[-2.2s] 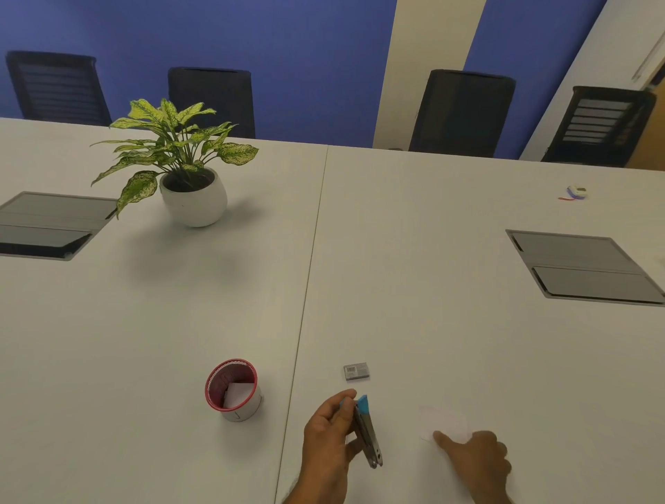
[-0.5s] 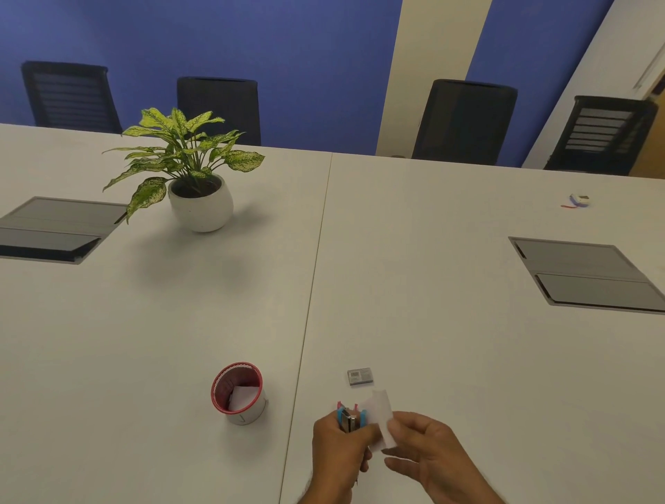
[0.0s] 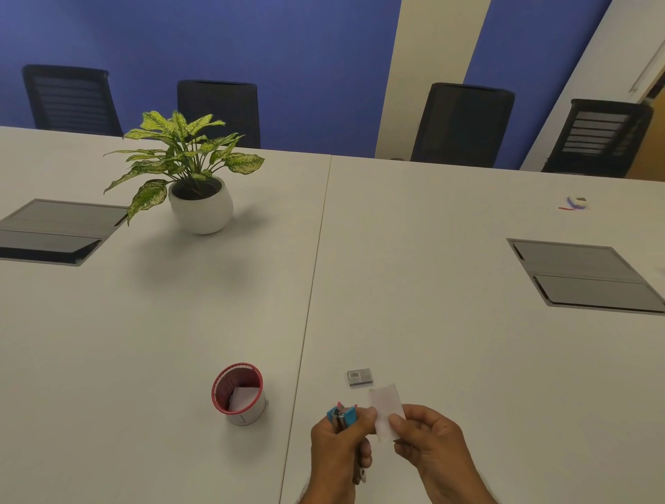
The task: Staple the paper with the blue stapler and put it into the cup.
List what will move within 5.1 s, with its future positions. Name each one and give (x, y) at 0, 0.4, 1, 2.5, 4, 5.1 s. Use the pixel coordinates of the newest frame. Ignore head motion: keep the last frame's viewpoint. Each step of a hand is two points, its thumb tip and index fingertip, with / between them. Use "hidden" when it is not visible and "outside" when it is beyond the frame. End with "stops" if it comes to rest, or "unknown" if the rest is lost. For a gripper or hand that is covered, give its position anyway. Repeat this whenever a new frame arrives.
blue stapler: (350, 439) (351, 433) (356, 432) (383, 452) (430, 454) (409, 454)
small folded white paper: (387, 410) (390, 421) (396, 427) (420, 492) (390, 422) (389, 410)
left hand: (372, 410)/(371, 419) (382, 427)/(372, 427) (389, 435)/(377, 434) (411, 486)/(408, 475) (383, 437)/(374, 416) (382, 424)/(375, 405)
right hand: (388, 423)/(390, 416) (391, 417)/(387, 418) (399, 411)/(394, 418) (389, 452)/(384, 424) (392, 432)/(395, 424) (390, 431)/(381, 435)

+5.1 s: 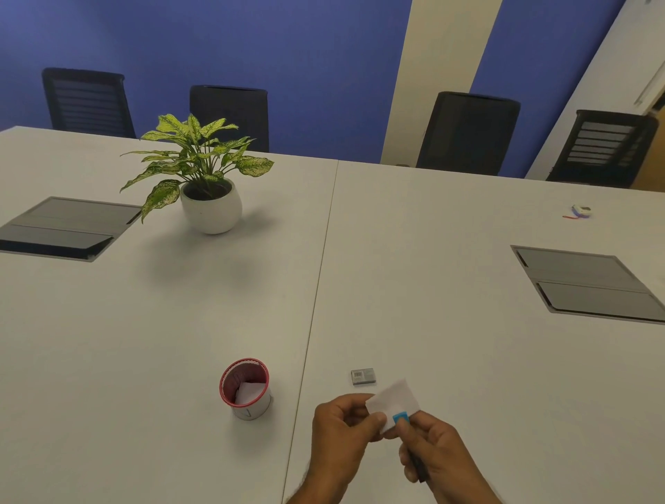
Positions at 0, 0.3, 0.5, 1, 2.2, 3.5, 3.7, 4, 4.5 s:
blue stapler: (412, 447) (412, 450) (413, 451) (416, 450) (417, 445) (445, 425) (438, 424) (440, 424) (433, 425)
small folded white paper: (393, 405) (398, 413) (400, 414) (405, 416) (406, 412) (392, 412) (399, 416) (401, 413) (391, 410)
left hand: (386, 419)/(380, 400) (392, 423)/(384, 405) (393, 425)/(388, 410) (398, 428)/(392, 413) (384, 405)/(389, 408) (381, 409)/(384, 405) (387, 413)/(391, 410) (388, 415)/(390, 412) (377, 413)/(380, 411)
right hand: (394, 424)/(385, 429) (393, 428)/(384, 427) (394, 428)/(384, 429) (396, 423)/(390, 434) (392, 415)/(388, 425) (409, 410)/(416, 397) (393, 424)/(409, 392) (403, 416)/(411, 390) (414, 397)/(409, 391)

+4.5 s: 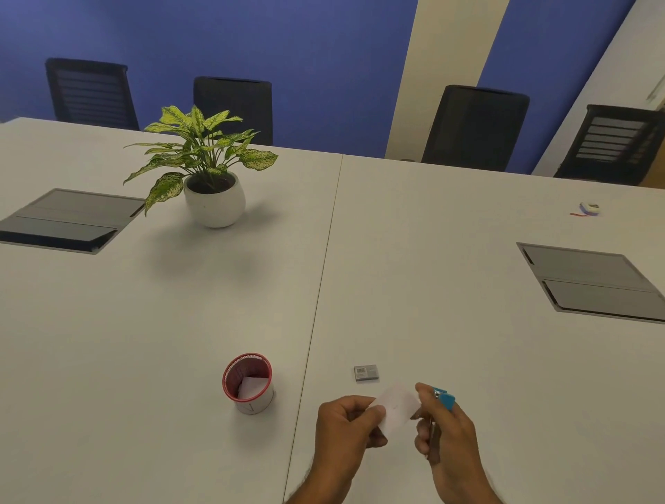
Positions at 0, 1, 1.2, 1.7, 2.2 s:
blue stapler: (437, 424) (391, 416) (387, 418) stops
small folded white paper: (395, 408) (244, 365) (254, 375) stops
left hand: (380, 411)/(384, 409) (238, 361)/(240, 357) (243, 369)/(244, 355) (245, 370)/(238, 354) (246, 366)/(242, 347)
right hand: (418, 395)/(414, 389) (387, 419)/(391, 413) (382, 418)/(390, 405) (378, 415)/(391, 404) (380, 408)/(407, 398)

